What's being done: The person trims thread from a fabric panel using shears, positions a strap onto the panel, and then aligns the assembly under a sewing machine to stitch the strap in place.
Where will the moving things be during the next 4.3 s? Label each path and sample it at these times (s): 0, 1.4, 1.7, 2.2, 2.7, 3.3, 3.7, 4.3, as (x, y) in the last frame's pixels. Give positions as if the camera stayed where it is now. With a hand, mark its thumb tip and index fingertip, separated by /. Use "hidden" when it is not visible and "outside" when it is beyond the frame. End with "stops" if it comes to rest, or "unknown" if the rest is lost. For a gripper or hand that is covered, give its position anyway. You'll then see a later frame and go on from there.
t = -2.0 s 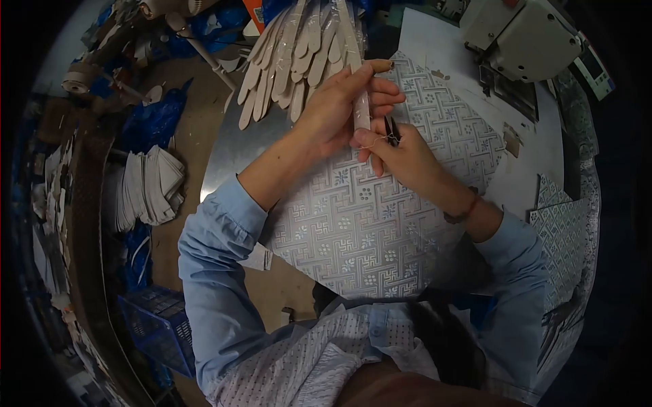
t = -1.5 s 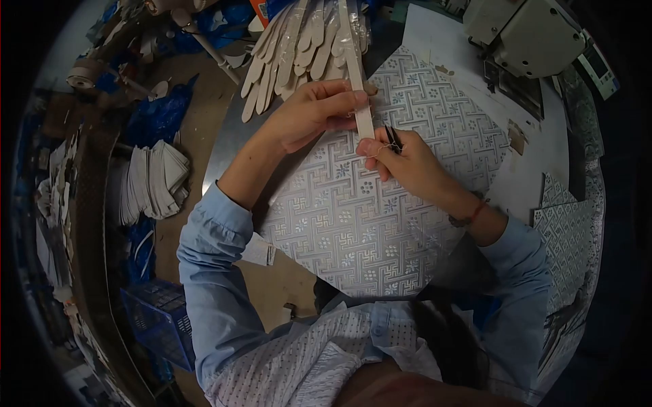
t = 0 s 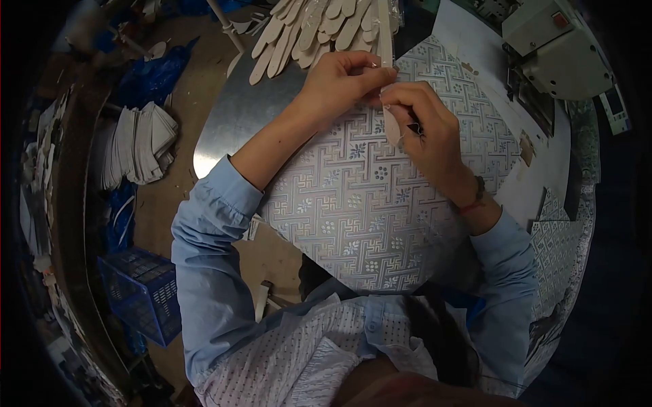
long beige strap with clear film: (387, 61) (346, 21) (352, 25) (349, 24) (341, 18) (347, 20) (346, 21) (336, 20)
small black thread snips: (417, 127) (498, 226) (387, 66) (406, 64) (404, 74) (432, 82) (395, 101) (405, 112)
left hand: (389, 74)/(392, 78) (349, 22)/(347, 12) (353, 30)/(352, 19) (355, 30)/(351, 18) (346, 20)/(349, 15) (346, 19)/(350, 18) (350, 25)/(350, 21) (344, 28)/(340, 18)
right hand: (385, 110)/(388, 99) (472, 236)/(465, 209) (364, 63)/(374, 54) (374, 50)/(383, 49) (371, 70)/(360, 72) (386, 83)/(390, 79) (369, 98)/(371, 99) (368, 111)/(386, 125)

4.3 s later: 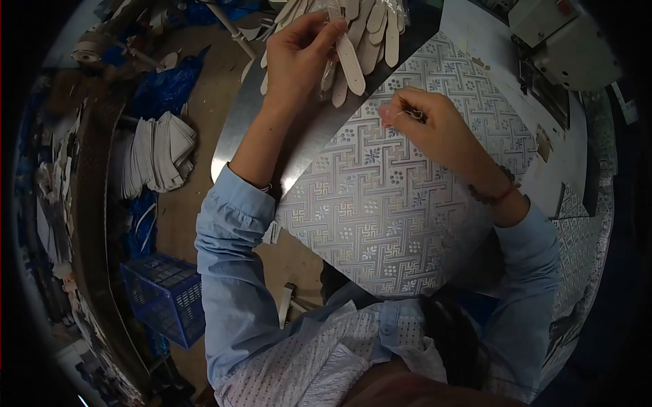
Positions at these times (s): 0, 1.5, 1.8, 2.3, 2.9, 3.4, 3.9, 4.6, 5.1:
silver patterned fabric panel: (402, 166) (439, 203) (428, 189) (415, 185) (444, 205) (449, 212) (435, 212) (419, 184) (417, 183)
small black thread snips: (416, 114) (488, 242) (435, 238) (415, 240) (521, 252) (490, 252) (510, 244) (415, 244) (477, 205)
left hand: (347, 33)/(342, 23) (386, 296)/(420, 279) (382, 278)/(403, 269) (388, 281)/(399, 270) (395, 262)/(416, 249) (359, 243)/(368, 224) (390, 285)/(413, 283) (382, 284)/(385, 276) (376, 274)/(383, 268)
right hand: (378, 116)/(397, 128) (488, 245)/(489, 236) (433, 240)/(437, 227) (422, 240)/(426, 233) (512, 252)/(512, 247) (476, 258)/(480, 247) (499, 244)/(505, 243) (413, 250)/(411, 239) (452, 211)/(463, 208)

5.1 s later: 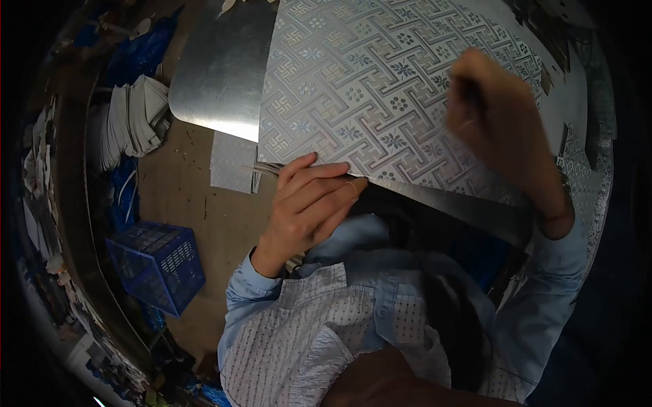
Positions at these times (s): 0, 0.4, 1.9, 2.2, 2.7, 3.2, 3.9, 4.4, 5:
silver patterned fabric panel: (392, 79) (414, 94) stops
small black thread snips: (473, 100) (426, 95) (403, 97) (402, 94) (404, 103) (410, 93) (392, 159) (384, 162) (397, 143)
left hand: (350, 200)/(357, 189) (349, 101)/(361, 58) (372, 77)/(380, 37) (372, 76)/(381, 37) (371, 74)/(380, 36) (371, 72)/(380, 35) (371, 70)/(377, 34) (370, 68)/(379, 32) (374, 70)/(384, 34)
right hand: (439, 108)/(454, 102) (410, 103)/(423, 94) (406, 111)/(415, 101) (402, 106)/(413, 98) (401, 108)/(407, 98) (406, 120)/(418, 111) (398, 151)/(405, 138) (397, 155)/(403, 140) (408, 141)/(412, 131)

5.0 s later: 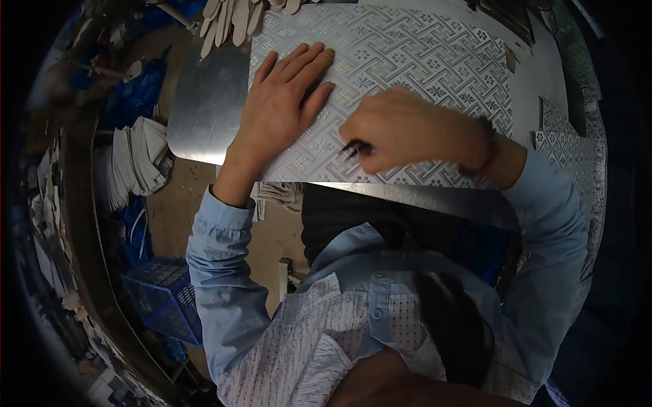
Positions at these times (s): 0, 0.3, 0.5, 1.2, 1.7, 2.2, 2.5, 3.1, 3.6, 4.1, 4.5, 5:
silver patterned fabric panel: (379, 94) (379, 94) (383, 101) (397, 100) (396, 98) (396, 98) (396, 98) (400, 96) stops
small black thread snips: (359, 148) (358, 126) (422, 27) (448, 106) (424, 158) (433, 124) (442, 114) (442, 107) (447, 147) (436, 136) (431, 159) (428, 148)
left hand: (328, 87)/(330, 54) (330, 87)/(331, 53) (331, 91)/(334, 53) (430, 202)/(447, 178) (414, 189)/(398, 111) (413, 188)/(403, 118) (414, 185)/(407, 128) unknown
right hand: (368, 143)/(371, 134) (372, 123)/(372, 111) (425, 50)/(428, 40) (445, 117)/(456, 111) (442, 141)/(445, 132) (442, 123)/(448, 117) (446, 120)/(452, 115) (444, 132)/(449, 125) (448, 164)/(451, 152) (443, 152)/(447, 144) (445, 158)/(447, 148) (441, 165)/(440, 151)

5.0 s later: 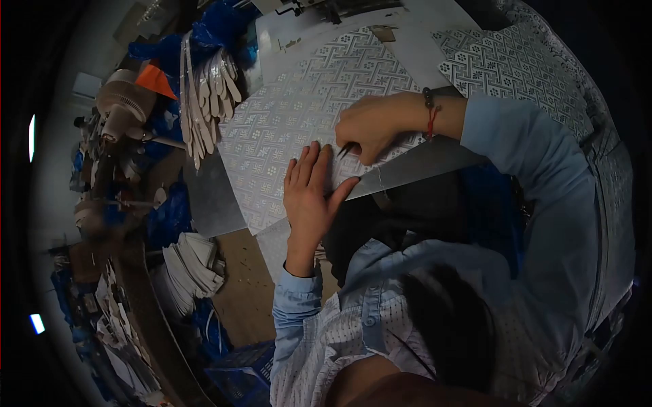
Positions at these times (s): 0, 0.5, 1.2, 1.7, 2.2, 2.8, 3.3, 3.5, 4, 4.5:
silver patterned fabric panel: (318, 122) (318, 122) (318, 122) (320, 116) (327, 135) (312, 149) outside outside (368, 47) (363, 60)
small black thread snips: (349, 149) (344, 114) (551, 220) hidden hidden hidden hidden hidden hidden hidden
left hand: (355, 180)/(325, 147) (349, 189)/(322, 149) (359, 161)/(386, 126) (265, 114)/(269, 72) (257, 117)/(260, 101) (187, 128)/(224, 79) (130, 34)/(134, 18) (110, 26)/(113, 16) (278, 50)/(299, 23) (287, 56)/(305, 34)
right hand: (367, 154)/(363, 144) (357, 121)/(356, 110) (556, 228)/(555, 201) (526, 254)/(538, 242) (555, 268)/(564, 266) (451, 95)/(398, 77) outside outside outside (426, 10)/(407, 5)

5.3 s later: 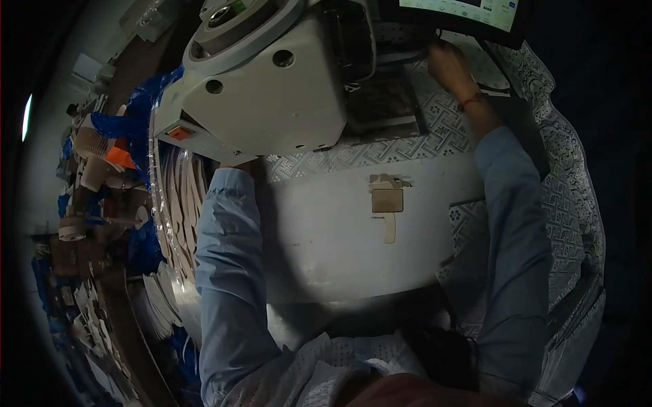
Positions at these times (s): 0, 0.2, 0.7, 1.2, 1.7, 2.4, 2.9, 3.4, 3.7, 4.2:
silver patterned fabric panel: (372, 148) (352, 151) (354, 146) (355, 147) (375, 142) (359, 144) (361, 149) (370, 147) (370, 147) (364, 152)
left hand: (261, 148)/(260, 127) (258, 149)/(253, 126) (333, 226)/(295, 180) (333, 225)/(298, 179) unknown
right hand: (430, 56)/(433, 50) (432, 54)/(440, 50) (437, 66)/(450, 59) (450, 68)/(461, 61) (451, 68)/(463, 61) (470, 99)/(471, 98) (463, 121)/(469, 107) stops

